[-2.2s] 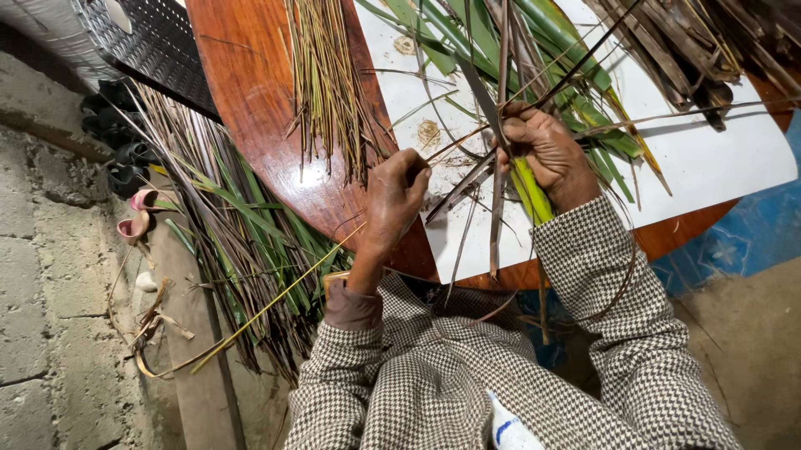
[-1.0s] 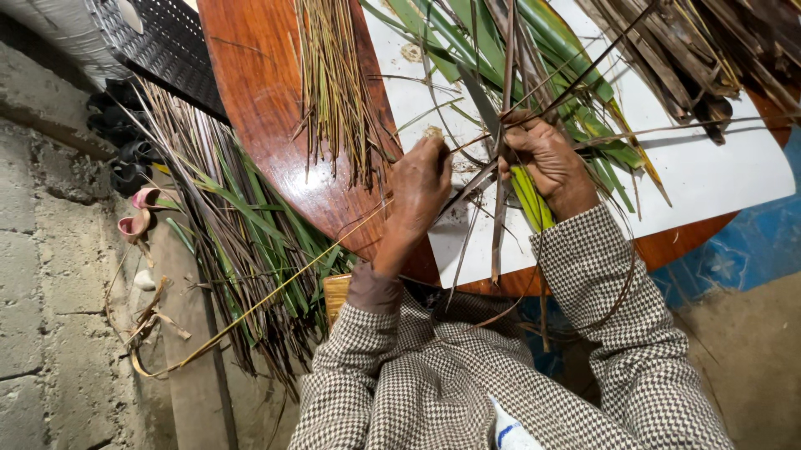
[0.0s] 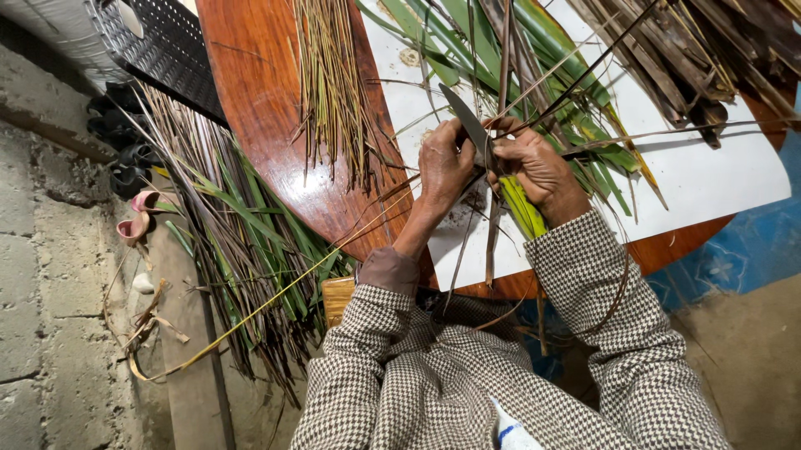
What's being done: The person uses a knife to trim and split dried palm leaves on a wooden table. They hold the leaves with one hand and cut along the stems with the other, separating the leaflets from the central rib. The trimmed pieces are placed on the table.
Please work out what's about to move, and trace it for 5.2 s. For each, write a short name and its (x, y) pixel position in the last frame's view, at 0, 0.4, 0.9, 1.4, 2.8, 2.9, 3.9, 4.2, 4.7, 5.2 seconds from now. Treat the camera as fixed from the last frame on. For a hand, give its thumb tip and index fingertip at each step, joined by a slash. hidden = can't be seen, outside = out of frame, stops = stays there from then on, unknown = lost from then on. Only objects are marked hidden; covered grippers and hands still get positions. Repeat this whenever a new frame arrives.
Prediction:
knife with yellow-green handle: (493, 162) (498, 162) (496, 164) (491, 162) (514, 144) (501, 152) (505, 153) (516, 145) (496, 157) (511, 148)
thin yellowish palm rib: (413, 190) (412, 192) (419, 194) (416, 194) (400, 209) (398, 208) (400, 210) (395, 212) (424, 187) (419, 196)
left hand: (472, 140)/(469, 136) (472, 144)/(469, 141) (477, 137)/(476, 136) (475, 139)/(474, 130) (448, 165)/(446, 173) (449, 158)/(448, 170) (443, 180)/(442, 184) (431, 188)/(429, 193) (472, 145)/(475, 148) (464, 162)/(463, 168)
right hand: (490, 148)/(489, 126) (495, 149)/(493, 129) (491, 151)/(488, 127) (486, 147)/(484, 130) (509, 123)/(503, 113) (497, 133)/(492, 120) (501, 134)/(497, 125) (513, 130)/(508, 118) (490, 140)/(490, 131) (509, 130)/(506, 122)

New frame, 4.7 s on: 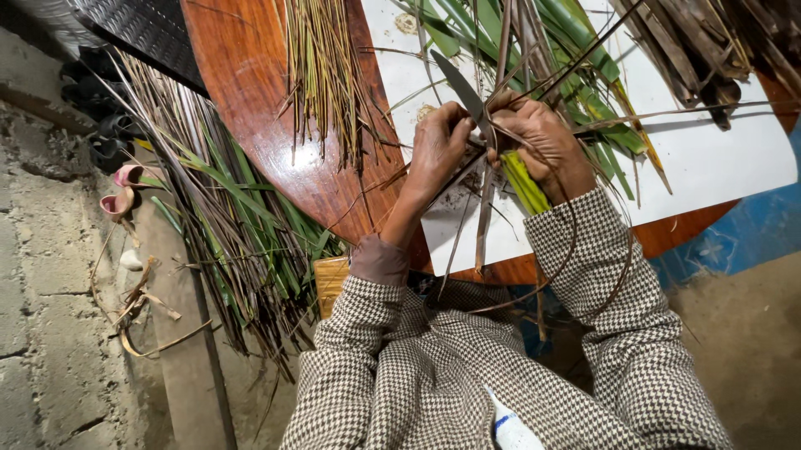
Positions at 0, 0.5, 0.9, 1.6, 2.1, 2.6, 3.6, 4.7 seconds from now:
knife with yellow-green handle: (496, 138) (512, 128) (521, 122) (487, 146) (510, 131) (541, 113) (509, 139) (531, 121)
thin yellowish palm rib: (419, 169) (414, 178) (408, 182) (429, 165) (428, 158) (410, 162) (429, 143) (430, 135)
left hand: (470, 124)/(473, 128) (461, 143)/(460, 149) (452, 155)/(450, 163) (461, 128)/(465, 121) (457, 140)/(459, 135) (426, 157)/(428, 163) (444, 137)/(445, 136) (435, 142)/(434, 143)
right hand: (490, 119)/(490, 109) (510, 109)/(507, 99) (519, 102)/(513, 91) (477, 130)/(475, 112) (502, 115)/(500, 99) (541, 89)/(534, 74) (497, 112)/(494, 110) (525, 90)/(516, 87)

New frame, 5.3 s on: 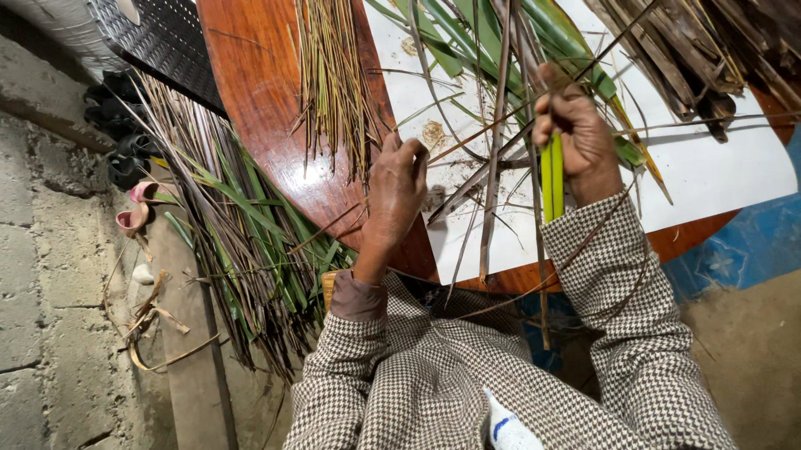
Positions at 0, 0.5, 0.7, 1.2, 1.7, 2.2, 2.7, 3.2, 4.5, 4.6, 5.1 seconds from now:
knife with yellow-green handle: (551, 127) (528, 139) (527, 137) (515, 145) (512, 151) (505, 159) (537, 137) (527, 143) (538, 132) (538, 133) (531, 135)
thin yellowish palm rib: (423, 153) (425, 99) (421, 93) hidden hidden hidden hidden hidden hidden hidden hidden
thin tan palm rib with leaf remnants: hidden hidden hidden hidden hidden (477, 137) (513, 107) (468, 151) (397, 173) (394, 175) (393, 186)
left hand: (421, 155)/(420, 155) (418, 104)/(423, 111) (415, 109)/(420, 106) (404, 105)/(405, 100) (412, 133)/(418, 132) (459, 157)/(471, 153) (464, 194)/(465, 188) (467, 160)/(465, 154) (480, 153)/(485, 153) (467, 147)/(468, 142) (451, 147)/(454, 148)
right hand: (555, 85)/(541, 64) (522, 115)/(511, 119) (524, 118)/(514, 105) (514, 128)/(506, 113) (510, 132)/(500, 113) (498, 145)/(481, 117) (533, 113)/(532, 118) (524, 124)/(511, 103) (533, 109)/(526, 98) stops

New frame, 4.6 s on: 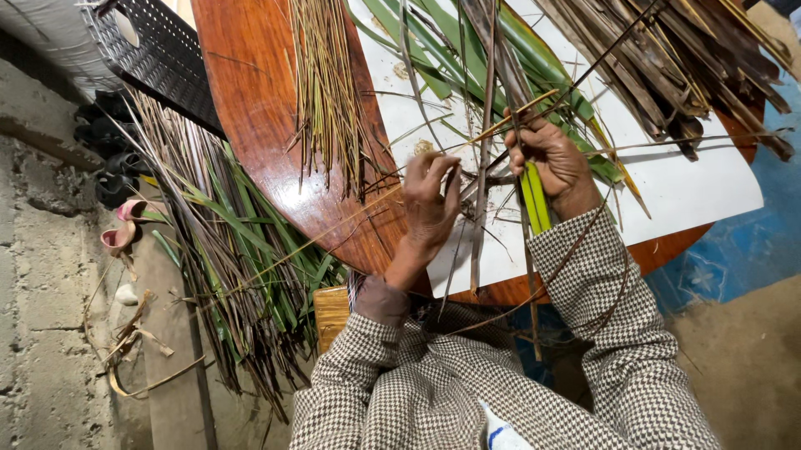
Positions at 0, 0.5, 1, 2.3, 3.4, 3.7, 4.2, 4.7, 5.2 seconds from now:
knife with yellow-green handle: (524, 154) (518, 155) (490, 174) (527, 147) (493, 185) (496, 181) (486, 191) (498, 180) (511, 168)
left hand: (458, 167)/(459, 162) (443, 167)/(446, 168) (444, 162)/(447, 165) (432, 162)/(430, 158) (445, 171)/(446, 172) (444, 171)/(447, 172) (451, 169)/(451, 167) (454, 169)/(452, 172) (451, 173)/(450, 177)
right hand: (520, 132)/(514, 123) (515, 131)/(511, 127) (483, 157)/(479, 146) (528, 127)/(526, 112) (483, 160)/(473, 142) (489, 160)/(482, 145) (478, 170)/(470, 153) (489, 162)/(485, 152) (504, 148)/(498, 136)

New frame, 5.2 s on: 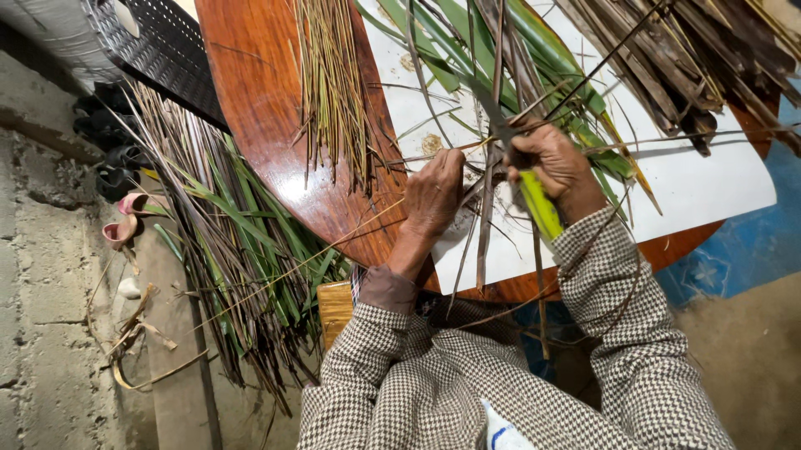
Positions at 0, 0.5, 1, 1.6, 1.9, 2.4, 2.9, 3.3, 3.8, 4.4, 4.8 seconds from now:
knife with yellow-green handle: (519, 162) (536, 153) (547, 143) (501, 178) (507, 173) (520, 162) (551, 141) (538, 153) (480, 178) (489, 178) (485, 187)
thin tan palm rib with leaf remnants: (398, 202) (398, 203) (396, 204) (400, 215) (401, 217) (401, 218) (402, 215) (400, 213) (400, 201) (391, 187) (394, 183)
left hand: (458, 167)/(457, 171) (460, 167)/(460, 171) (455, 166)/(454, 172) (458, 166)/(453, 172) (460, 170)/(454, 174) (459, 174)/(456, 175) (457, 173)/(453, 175) (460, 171)/(457, 171) (444, 161)/(442, 156) (420, 139)/(414, 109) (419, 138)/(408, 95)
right hand: (512, 141)/(506, 130) (530, 130)/(523, 117) (543, 114)/(536, 116) (492, 159)/(487, 152) (498, 154)/(490, 141) (511, 144)/(507, 140) (546, 120)/(542, 114) (530, 128)/(540, 130) (468, 155)/(463, 139) (479, 159)/(466, 129) (472, 170)/(461, 136)

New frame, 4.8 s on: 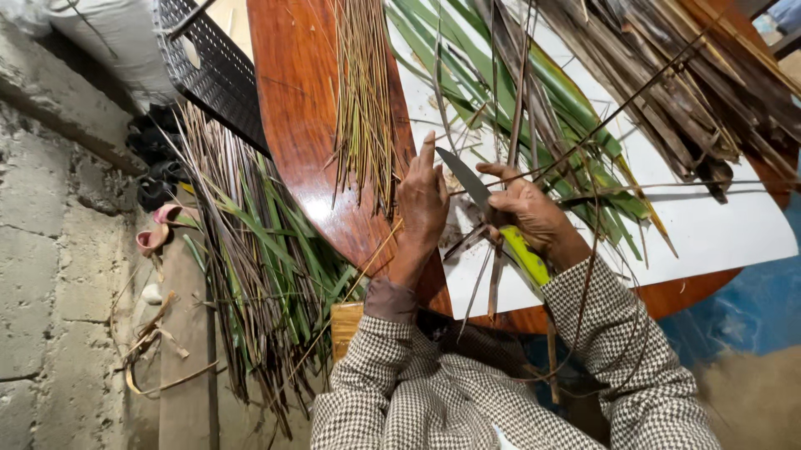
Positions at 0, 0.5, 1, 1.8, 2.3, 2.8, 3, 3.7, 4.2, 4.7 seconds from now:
knife with yellow-green handle: (498, 217) (518, 201) (525, 192) (532, 190) (560, 172) (501, 219) (496, 226) (496, 226) (496, 223) (518, 200)
thin tan palm rib with leaf remnants: (413, 209) (431, 230) (431, 232) (434, 232) (431, 231) (435, 225) (433, 219) (417, 201) (415, 197) (434, 227)
left hand: (439, 169)/(431, 130) (465, 197)/(465, 165) (467, 202)/(468, 199) (471, 204)/(472, 201) (464, 211)/(467, 205) (461, 202)/(463, 198) (454, 199)/(456, 199) (428, 173)/(436, 163) (428, 173)/(428, 164) (465, 202)/(462, 200)
right hand: (487, 201)/(479, 170) (508, 177)/(508, 152) (516, 170)/(520, 135) (520, 169)/(521, 137) (555, 150)/(558, 133) (487, 206)/(473, 167) (483, 214)/(469, 170) (484, 212)/(467, 184) (483, 211)/(468, 176) (507, 181)/(508, 136)

